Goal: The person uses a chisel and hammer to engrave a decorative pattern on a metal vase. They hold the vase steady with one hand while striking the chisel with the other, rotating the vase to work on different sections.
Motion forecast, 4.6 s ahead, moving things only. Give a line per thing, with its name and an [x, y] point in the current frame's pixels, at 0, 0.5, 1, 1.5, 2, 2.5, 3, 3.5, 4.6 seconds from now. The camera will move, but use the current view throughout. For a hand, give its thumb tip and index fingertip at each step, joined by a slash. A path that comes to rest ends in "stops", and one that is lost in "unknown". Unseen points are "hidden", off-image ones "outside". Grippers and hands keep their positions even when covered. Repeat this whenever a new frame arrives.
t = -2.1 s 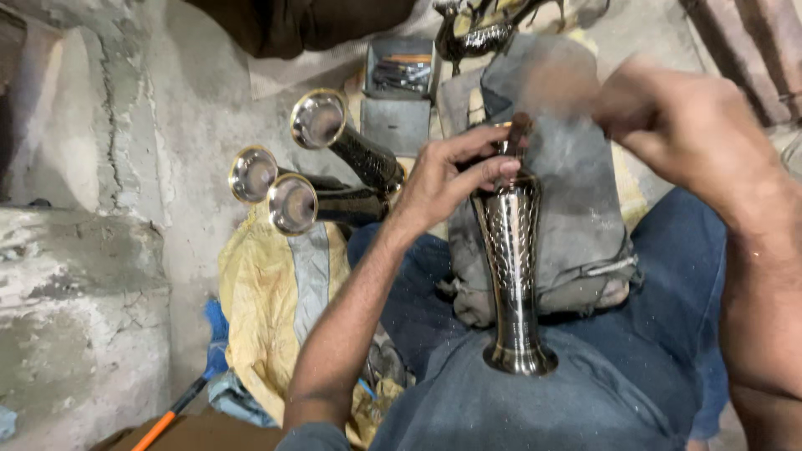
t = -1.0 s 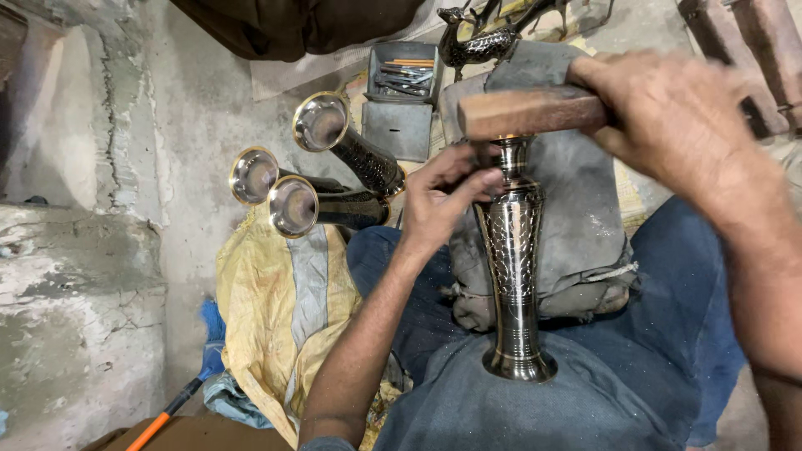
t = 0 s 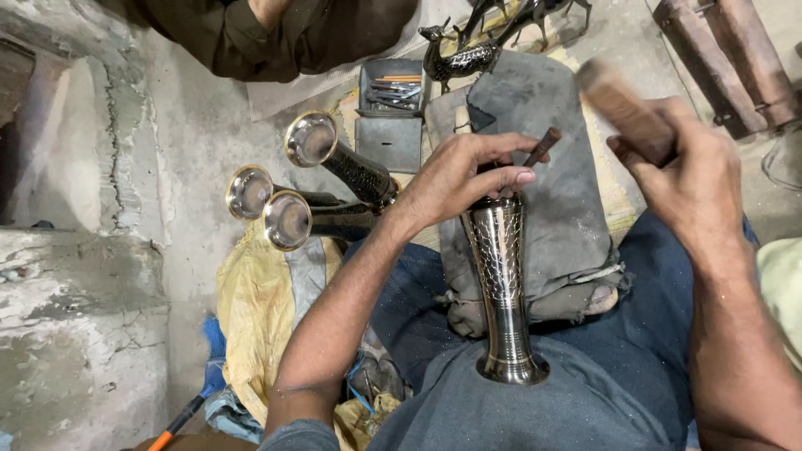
small metal chisel: [533, 159] [524, 153] [503, 156] [525, 168] [507, 159] [520, 166] [494, 162] [495, 171] [484, 149]
wooden block mallet: [643, 128] [626, 117] [583, 99] [626, 144] [641, 143] [635, 118] [564, 114] [591, 88] [548, 170]
left hand: [528, 180]/[536, 148] [523, 177]/[521, 140] [508, 175]/[500, 144] [517, 190]/[521, 154] [508, 181]/[516, 150] [513, 188]/[522, 157] [496, 178]/[492, 147] [496, 190]/[499, 159] [500, 166]/[494, 137]
right hand: [619, 150]/[646, 122] [623, 141]/[638, 115] [598, 136]/[599, 104] [632, 165]/[647, 143] [631, 158]/[649, 131] [610, 139]/[633, 109] [588, 136]/[581, 94] [583, 129]/[610, 93] [523, 208]/[526, 136]

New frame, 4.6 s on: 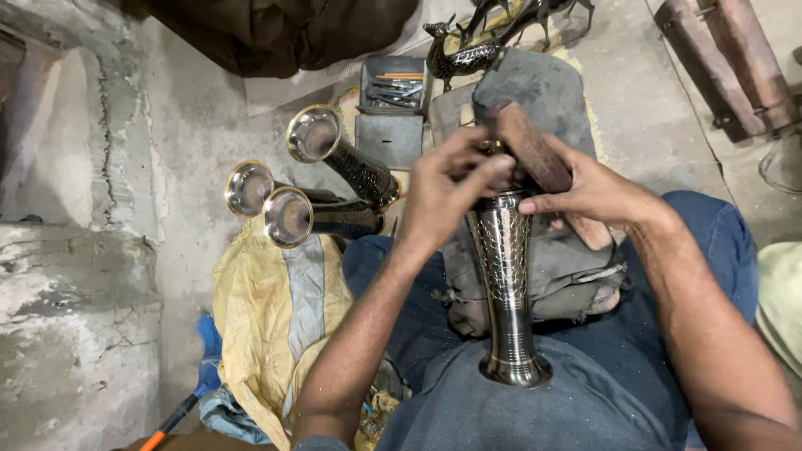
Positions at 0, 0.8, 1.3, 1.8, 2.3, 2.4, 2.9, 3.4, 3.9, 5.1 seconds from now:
small metal chisel: [486, 148] [538, 167] [520, 152] [507, 157] [533, 170] [536, 172] [513, 160] [527, 165] [496, 160] [441, 138]
wooden block mallet: [549, 170] [626, 144] [630, 98] [581, 112] [631, 137] [620, 149] [650, 139] [651, 128] [571, 109] [530, 158]
left hand: [502, 165]/[497, 136] [536, 186]/[547, 154] [521, 174]/[516, 139] [513, 174]/[504, 143] [525, 194]/[527, 157] [530, 198]/[534, 162] [510, 181]/[516, 148] [517, 189]/[525, 155] [498, 176]/[492, 144] [459, 158]/[454, 131]
right hand: [524, 208]/[527, 136] [622, 169]/[644, 141] [623, 137]/[628, 113] [606, 131]/[609, 98] [625, 163]/[638, 128] [619, 163]/[636, 122] [625, 162]/[649, 122] [626, 162]/[637, 131] [582, 131]/[573, 93] [520, 219]/[538, 119]

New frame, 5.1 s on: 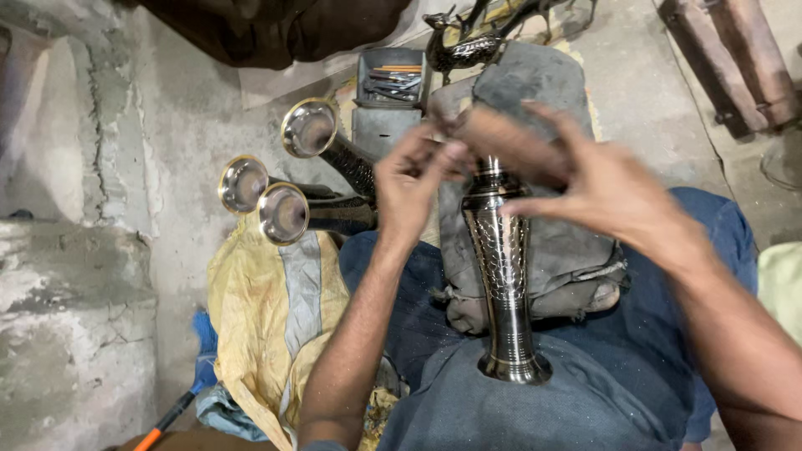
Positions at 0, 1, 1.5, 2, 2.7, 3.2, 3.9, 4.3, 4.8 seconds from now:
small metal chisel: [441, 133] [539, 159] [525, 150] [511, 155] [513, 155] [528, 160] [497, 163] [526, 179] [515, 159]
wooden block mallet: [531, 153] [653, 119] [613, 115] [590, 106] [656, 142] [642, 119] [565, 114] [618, 151] [630, 131]
left hand: [459, 154]/[454, 125] [535, 184]/[544, 150] [525, 179]/[521, 142] [515, 179]/[506, 145] [515, 177]/[521, 143] [521, 185]/[525, 148] [501, 185]/[495, 150] [517, 197]/[526, 161] [508, 184]/[522, 148]
right hand: [521, 215]/[540, 114] [614, 153]/[635, 125] [606, 143]/[621, 123] [605, 133]/[614, 97] [626, 159]/[654, 133] [621, 154]/[638, 126] [595, 135]/[600, 97] [622, 155]/[647, 131] [621, 151]/[640, 115]

